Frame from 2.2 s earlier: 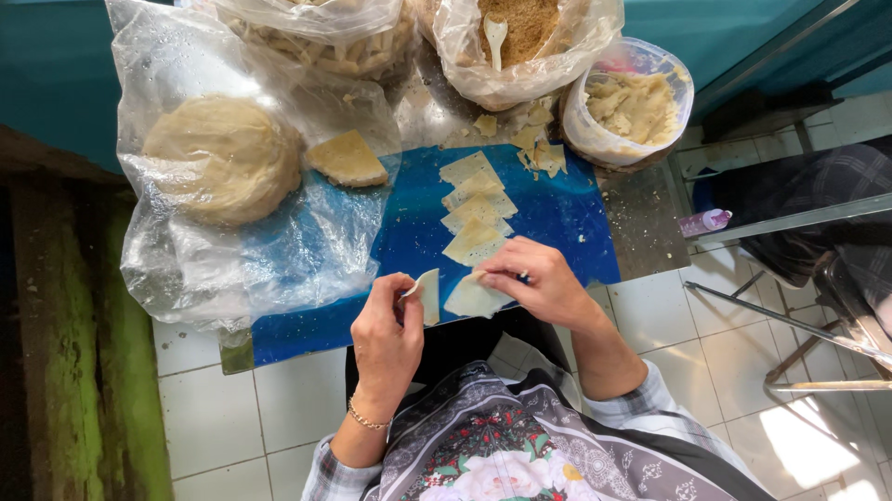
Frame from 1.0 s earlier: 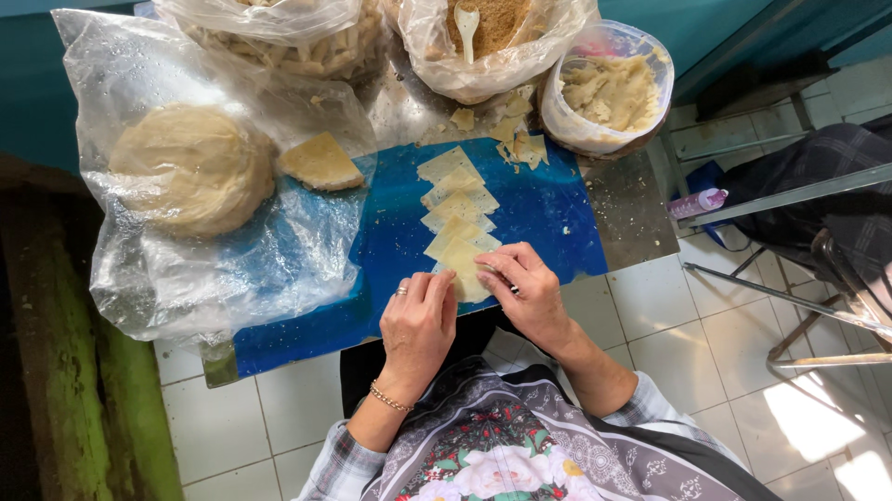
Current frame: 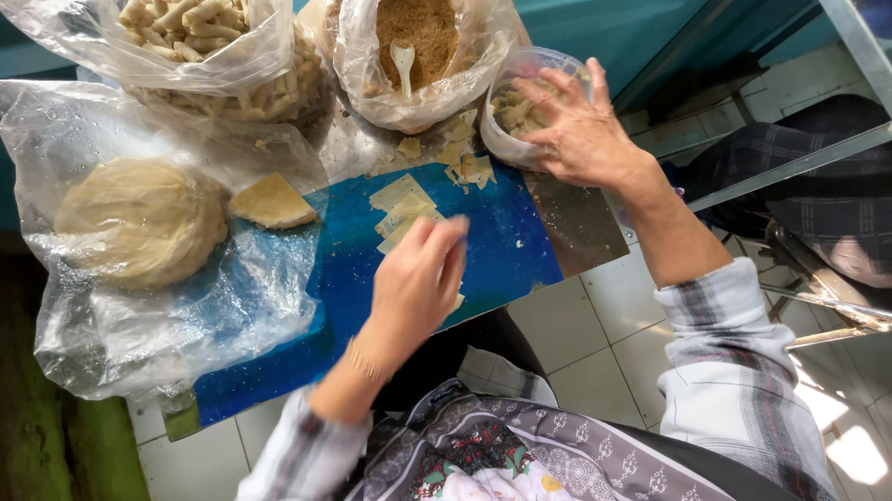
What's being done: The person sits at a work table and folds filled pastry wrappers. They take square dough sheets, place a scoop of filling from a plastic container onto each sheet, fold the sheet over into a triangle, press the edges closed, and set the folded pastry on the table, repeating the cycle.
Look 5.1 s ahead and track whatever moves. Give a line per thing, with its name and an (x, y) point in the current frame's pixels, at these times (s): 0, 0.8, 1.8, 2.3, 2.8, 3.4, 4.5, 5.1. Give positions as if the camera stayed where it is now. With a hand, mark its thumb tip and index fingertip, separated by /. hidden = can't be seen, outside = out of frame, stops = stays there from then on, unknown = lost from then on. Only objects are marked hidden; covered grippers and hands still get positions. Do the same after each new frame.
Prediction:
left hand: (456, 250)/(457, 229) (487, 101)/(478, 100) (418, 309)/(418, 295) (423, 291)/(415, 290) (393, 245)/(398, 218) (393, 243)/(403, 218) stops
right hand: (543, 169)/(523, 144) (517, 160)/(523, 120) (465, 235)/(414, 244) (468, 209)/(414, 222) (472, 201)/(417, 213) (536, 160)/(528, 131) (454, 167)/(421, 150) (453, 160)/(426, 141)

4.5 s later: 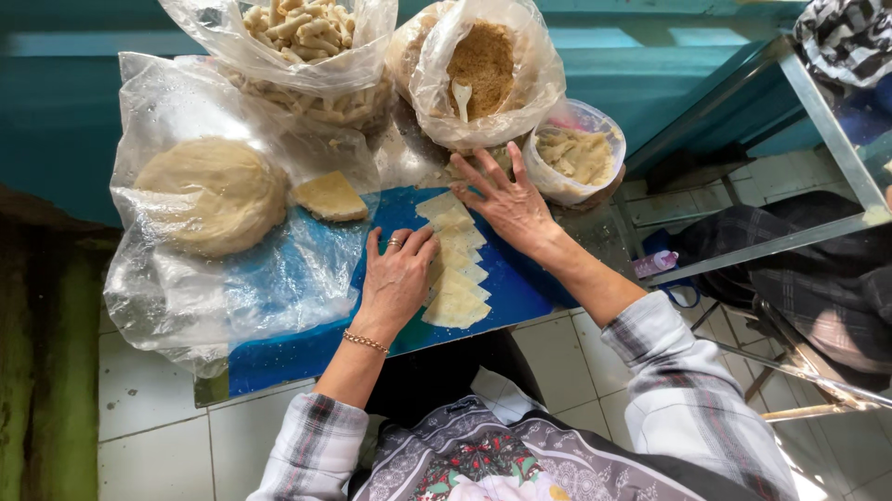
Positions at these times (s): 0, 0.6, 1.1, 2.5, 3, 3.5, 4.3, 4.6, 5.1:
left hand: (421, 263)/(433, 241) (422, 259)/(433, 238) (421, 249)/(431, 226) (420, 319)/(422, 307) (429, 325)/(433, 309) (426, 286)/(431, 272) (422, 248)/(438, 217) (427, 240)/(439, 217) (496, 209)/(505, 179)
right hand: (482, 200)/(455, 181) (480, 194)/(459, 174) (487, 254)/(463, 234) (472, 304)/(431, 290) (484, 237)/(442, 241) (490, 234)/(440, 237) (476, 214)/(440, 194) (501, 198)/(481, 178) (543, 190)/(543, 166)

